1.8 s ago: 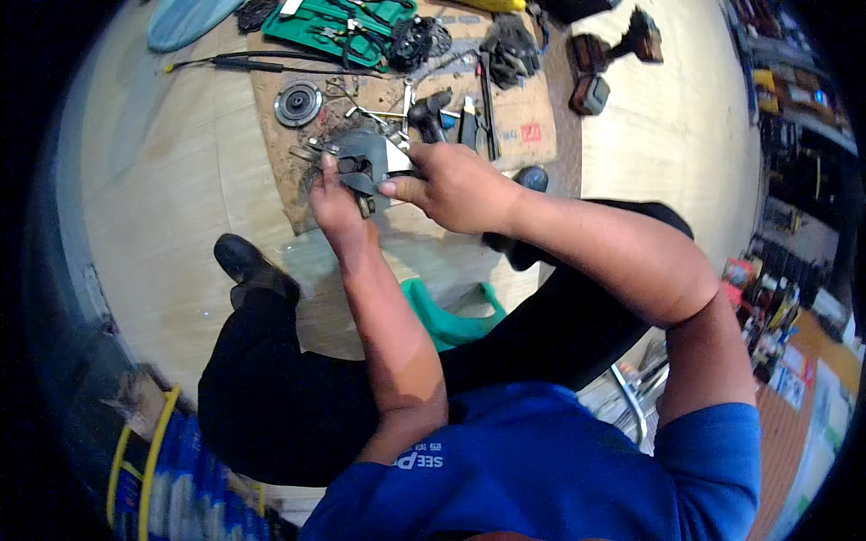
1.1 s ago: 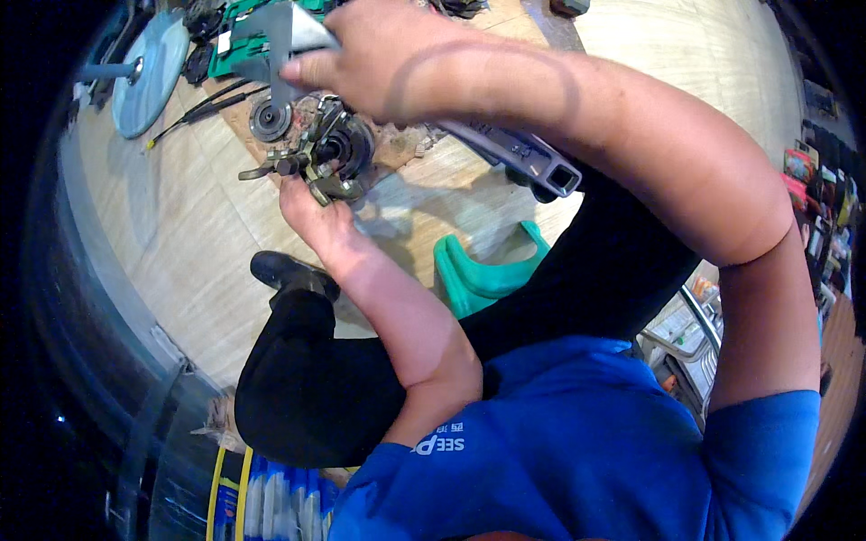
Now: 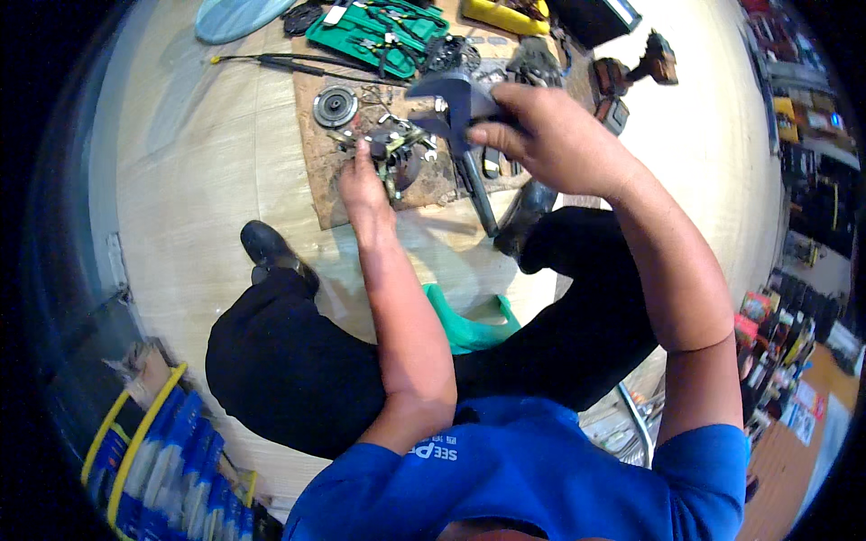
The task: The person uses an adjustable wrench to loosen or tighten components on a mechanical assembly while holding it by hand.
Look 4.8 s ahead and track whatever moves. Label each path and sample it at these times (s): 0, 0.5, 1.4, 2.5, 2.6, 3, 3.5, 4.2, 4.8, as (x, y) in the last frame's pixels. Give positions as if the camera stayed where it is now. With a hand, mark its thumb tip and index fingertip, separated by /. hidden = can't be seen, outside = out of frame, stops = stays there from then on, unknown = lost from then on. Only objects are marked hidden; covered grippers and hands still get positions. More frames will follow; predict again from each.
large silver adjustable wrench: (484, 111) (446, 153) (435, 174) (423, 187) (424, 189) (429, 182) (433, 182) (449, 122) (446, 138)
metal pulley assembly with gear puller attached: (390, 154) (373, 156) (376, 153) stops
left hand: (355, 141)/(375, 142) (371, 140)/(381, 148) (372, 139)/(385, 145) (374, 138)/(385, 140) (375, 138)/(386, 140) (378, 140)/(391, 146) (388, 138)/(395, 150) (385, 136)/(391, 147) (383, 139)/(387, 148)
right hand: (475, 137)/(493, 124) (437, 169)/(465, 178) (416, 181)/(439, 197) (406, 189)/(417, 210) (405, 190)/(415, 209) (416, 182)/(426, 203) (420, 175)/(434, 203) (437, 129)/(455, 146) (438, 156)/(464, 155)

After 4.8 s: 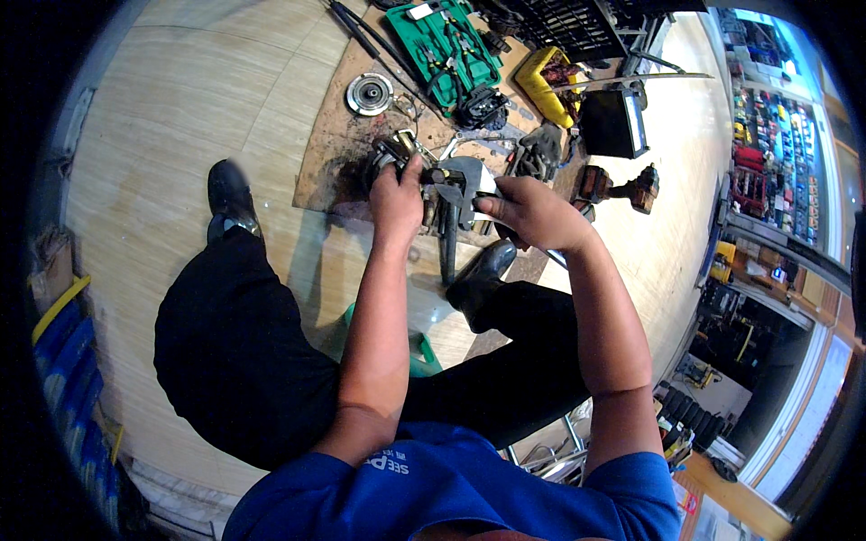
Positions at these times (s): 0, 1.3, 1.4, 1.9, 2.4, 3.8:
large silver adjustable wrench: (487, 192) (481, 190) (481, 190) (463, 216) (498, 204) (486, 179)
right hand: (477, 204)/(490, 212) (473, 201)/(492, 212) (472, 202)/(489, 218) (454, 212)/(449, 234) (488, 208)/(491, 218) (480, 192)/(495, 186)

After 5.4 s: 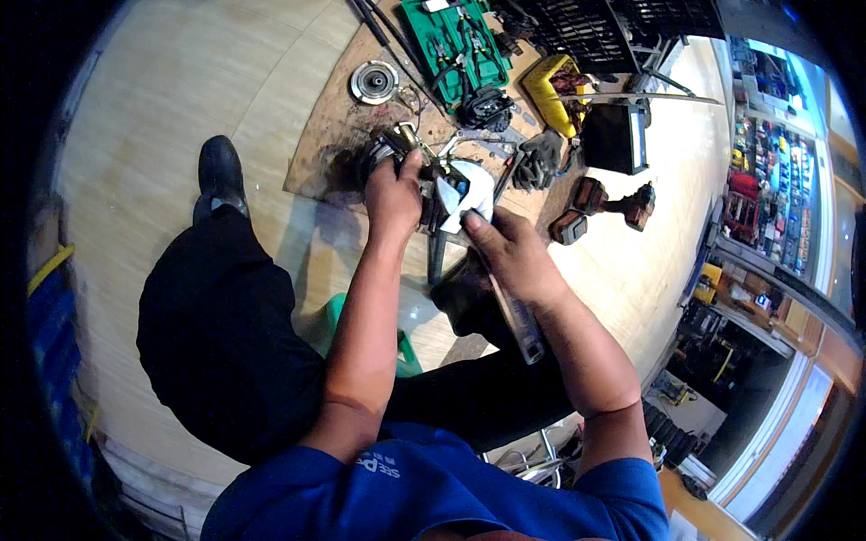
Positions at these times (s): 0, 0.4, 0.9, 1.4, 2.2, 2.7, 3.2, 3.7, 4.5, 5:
large silver adjustable wrench: (472, 214) (496, 203) (486, 195) (491, 174) (486, 169) (481, 176) (472, 194) (471, 210) (487, 196) (469, 217)
right hand: (467, 218)/(467, 231) (491, 217)/(508, 221) (481, 207)/(493, 212) (482, 191)/(501, 186) (479, 188)/(490, 179) (474, 194)/(488, 185) (467, 205)/(480, 219) (470, 215)/(465, 228) (483, 210)/(496, 222) (460, 229)/(461, 244)

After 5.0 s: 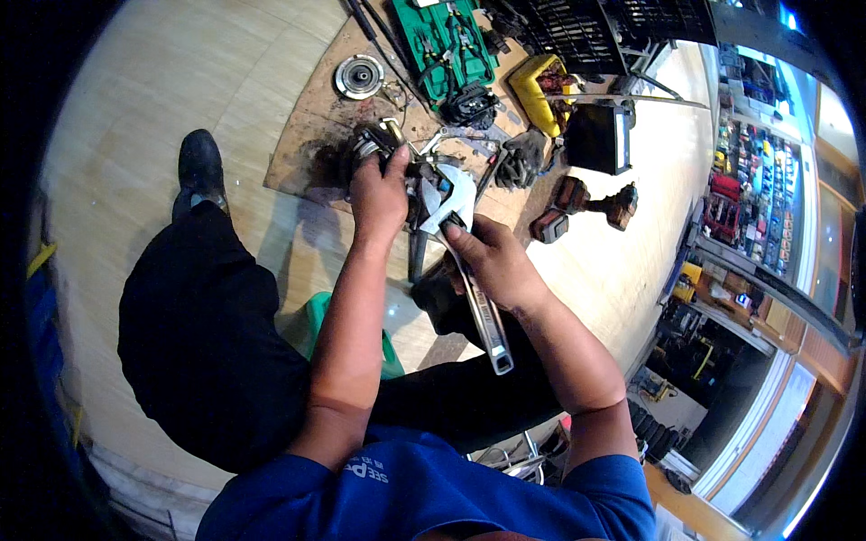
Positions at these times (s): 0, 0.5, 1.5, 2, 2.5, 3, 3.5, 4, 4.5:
large silver adjustable wrench: (455, 216) (446, 215) (441, 226) (474, 200) (463, 201) (463, 199) (449, 214) (444, 229) (485, 195)
right hand: (446, 229)/(447, 244) (436, 218)/(435, 237) (435, 228)/(423, 238) (470, 215)/(473, 230) (459, 212)/(464, 230) (458, 210)/(463, 227) (440, 223)/(438, 242) (438, 235)/(426, 247) (478, 207)/(486, 219)

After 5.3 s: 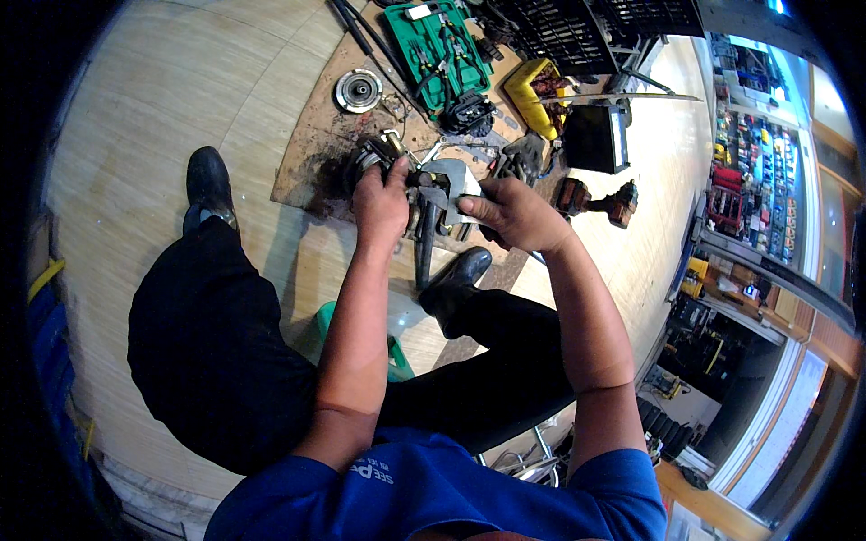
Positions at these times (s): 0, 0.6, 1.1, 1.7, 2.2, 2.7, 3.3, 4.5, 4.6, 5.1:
large silver adjustable wrench: (467, 193) (466, 193) (454, 214) (485, 201) (472, 199) (469, 191) (469, 190) (497, 191) (489, 193) (475, 194)
right hand: (459, 205)/(473, 217) (458, 205)/(471, 213) (445, 226)/(451, 242) (481, 211)/(477, 226) (470, 208)/(476, 222) (462, 203)/(476, 210) (460, 200)/(473, 205) (492, 200)/(495, 213) (485, 205)/(496, 217) (469, 203)/(483, 211)

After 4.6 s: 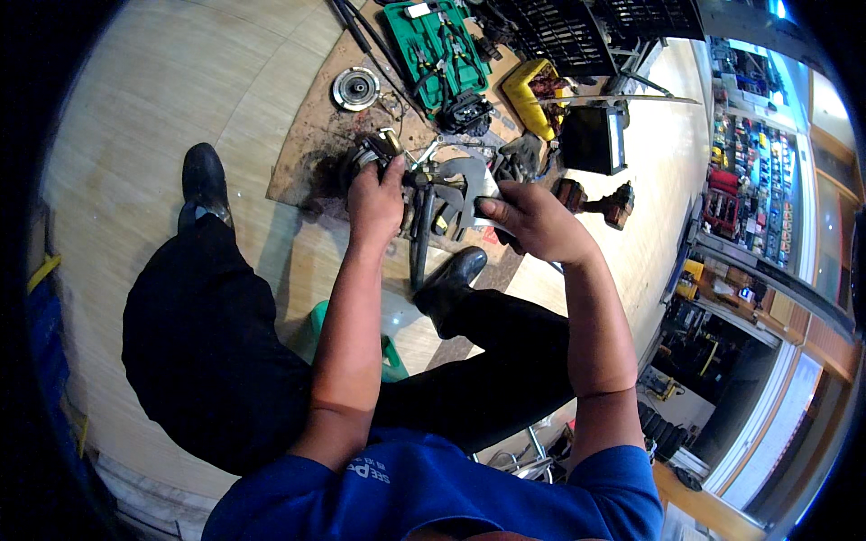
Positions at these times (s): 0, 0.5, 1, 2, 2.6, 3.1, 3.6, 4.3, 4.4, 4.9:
large silver adjustable wrench: (484, 193) (471, 194) (466, 191) (463, 195) (459, 211) (477, 198) (468, 194) (462, 216) (453, 226) (502, 198)
right hand: (481, 206)/(491, 218) (465, 203)/(478, 211) (460, 203)/(475, 206) (458, 205)/(469, 214) (456, 218)/(445, 234) (473, 209)/(485, 222) (463, 205)/(476, 210) (458, 221)/(458, 236) (452, 229)/(447, 243) (500, 200)/(489, 215)

